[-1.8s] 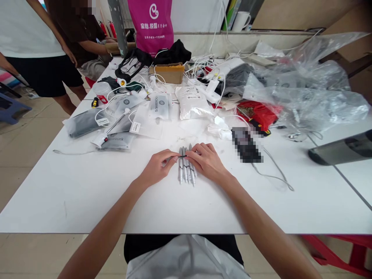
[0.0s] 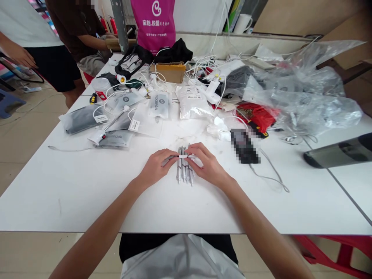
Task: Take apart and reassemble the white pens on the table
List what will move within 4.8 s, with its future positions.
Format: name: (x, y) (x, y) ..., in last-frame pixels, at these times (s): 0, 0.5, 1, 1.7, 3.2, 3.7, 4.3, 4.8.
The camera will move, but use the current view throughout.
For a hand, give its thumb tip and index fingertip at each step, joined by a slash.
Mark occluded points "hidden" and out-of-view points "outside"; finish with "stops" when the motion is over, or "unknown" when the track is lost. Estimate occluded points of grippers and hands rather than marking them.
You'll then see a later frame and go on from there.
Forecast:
white pen with grey grip: (183, 157) (191, 152) (191, 151) (189, 154) (193, 150) (190, 153) (181, 156) (164, 139)
left hand: (178, 159)/(181, 157) (183, 162)/(188, 158) (182, 159)/(186, 157) (184, 161)/(188, 159) (182, 158)/(184, 159) (183, 160)/(184, 162) (182, 160)/(186, 157) (162, 146)/(168, 142)
right hand: (188, 160)/(185, 154) (193, 156)/(201, 144) (196, 152)/(205, 140) (191, 159)/(197, 140) (201, 149)/(209, 134) (192, 156)/(198, 142) (188, 156)/(183, 150) (233, 143)/(256, 142)

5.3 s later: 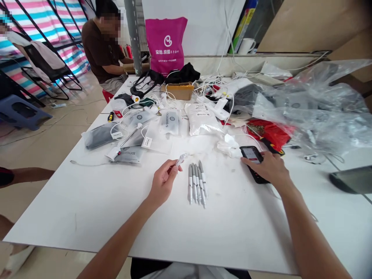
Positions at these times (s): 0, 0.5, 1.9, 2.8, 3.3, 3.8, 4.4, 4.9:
white pen with grey grip: (179, 161) (176, 163) (194, 180) (197, 172) (197, 173) (200, 175) (259, 159) (261, 160)
left hand: (177, 166)/(182, 164) (176, 163)/(183, 160) (191, 183)/(193, 180) (189, 176)/(186, 165) (188, 175)/(187, 174) (189, 177)/(188, 173) (185, 170)/(183, 169) (189, 175)/(190, 175)
right hand: (243, 155)/(259, 153) (242, 157)/(259, 153) (198, 184)/(197, 182) (202, 178)/(201, 177) (205, 178)/(201, 177) (205, 177)/(203, 177) (302, 147)/(274, 163) (297, 148)/(281, 165)

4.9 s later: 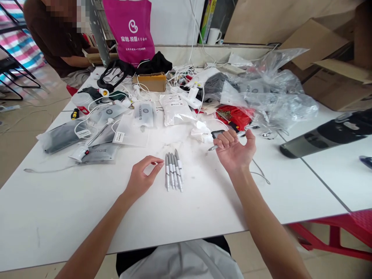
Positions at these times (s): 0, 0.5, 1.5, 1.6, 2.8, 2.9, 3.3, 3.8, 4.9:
white pen with grey grip: (226, 142) (213, 140) (197, 159) stops
white pen with grey grip: (167, 172) (167, 172) (167, 172) (167, 172) (157, 154) (155, 155) (165, 162) (169, 165) (169, 168)
left hand: (162, 165)/(163, 165) (165, 171)/(167, 167) (165, 172)/(168, 169) (165, 173)/(169, 170) (155, 160)/(155, 157) (155, 160)/(155, 157) (165, 166)/(164, 161) (158, 161)/(162, 159) (163, 163)/(158, 174)
right hand: (249, 126)/(239, 143) (229, 134)/(216, 138) (184, 184)/(172, 175) (184, 186)/(174, 174) (179, 166)/(174, 164) (178, 166)/(174, 163) (175, 170)/(165, 163) (174, 172)/(169, 171) (174, 169)/(172, 168)

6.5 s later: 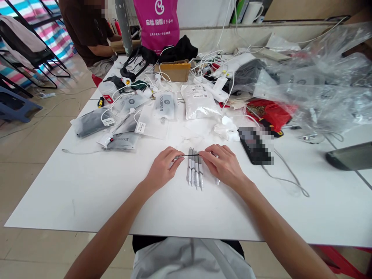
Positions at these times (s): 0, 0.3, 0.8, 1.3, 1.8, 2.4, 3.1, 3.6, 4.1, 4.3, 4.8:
white pen with grey grip: (191, 156) (192, 159) (201, 155) (199, 160) (202, 158) (202, 158) (206, 158) (203, 159) (209, 156) (206, 158) (202, 158)
left hand: (182, 160)/(185, 157) (185, 162)/(188, 160) (183, 161)/(187, 160) (194, 168)/(198, 165) (192, 164)/(196, 163) (193, 166)/(197, 160) (194, 167)/(197, 162) (192, 165)/(196, 161) (189, 162)/(193, 158) (190, 163)/(194, 159) (192, 164)/(195, 160)
right hand: (206, 157)/(200, 156) (205, 159)/(195, 158) (205, 158)/(210, 149) (199, 167)/(205, 153) (206, 162)/(216, 149) (206, 163)/(213, 145) (211, 163)/(223, 142) (210, 154)/(206, 150) (219, 146)/(217, 149) (211, 152)/(209, 154) (204, 157)/(204, 160)

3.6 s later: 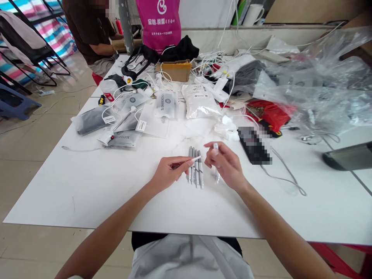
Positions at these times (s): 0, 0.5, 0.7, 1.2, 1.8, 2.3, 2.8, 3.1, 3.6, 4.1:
white pen with grey grip: (203, 157) (209, 154) (206, 156) (202, 156) (208, 156) (205, 157) (206, 156) (198, 159) (196, 161) (192, 163)
right hand: (211, 152)/(207, 148) (220, 144)/(217, 147) (211, 150)/(209, 152) (205, 155)/(204, 158) (219, 146)/(208, 149) (220, 148)/(209, 154) (219, 147)/(208, 152) (198, 160)/(197, 157) (194, 164)/(197, 161) (194, 164)/(197, 163)

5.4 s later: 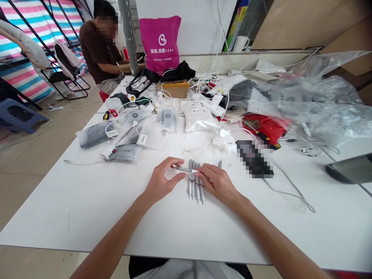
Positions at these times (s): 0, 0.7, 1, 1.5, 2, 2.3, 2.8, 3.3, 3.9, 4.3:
white pen with grey grip: (193, 171) (194, 170) (193, 170) (195, 171) (195, 172) (202, 166) (238, 155) (245, 148) (225, 178) (223, 178)
white pen with grey grip: (190, 179) (190, 179) (190, 179) (190, 179) (190, 179) (190, 179) (190, 179) (190, 179) (184, 174) (183, 168)
left hand: (185, 172)/(184, 166) (183, 168)/(182, 166) (183, 169)/(183, 164) (183, 171)/(184, 166) (183, 168)/(183, 169) (184, 170)/(185, 168) (180, 165)/(181, 164) (188, 178)/(192, 171) (190, 180)/(186, 178) (184, 172)/(184, 167)
right hand: (197, 174)/(195, 175) (198, 172)/(197, 173) (199, 171)/(199, 179) (199, 167)/(197, 180) (198, 169)/(199, 180) (207, 162)/(205, 166) (262, 139)/(252, 158) (270, 138)/(251, 146) (225, 193)/(222, 177) (224, 193)/(222, 178)

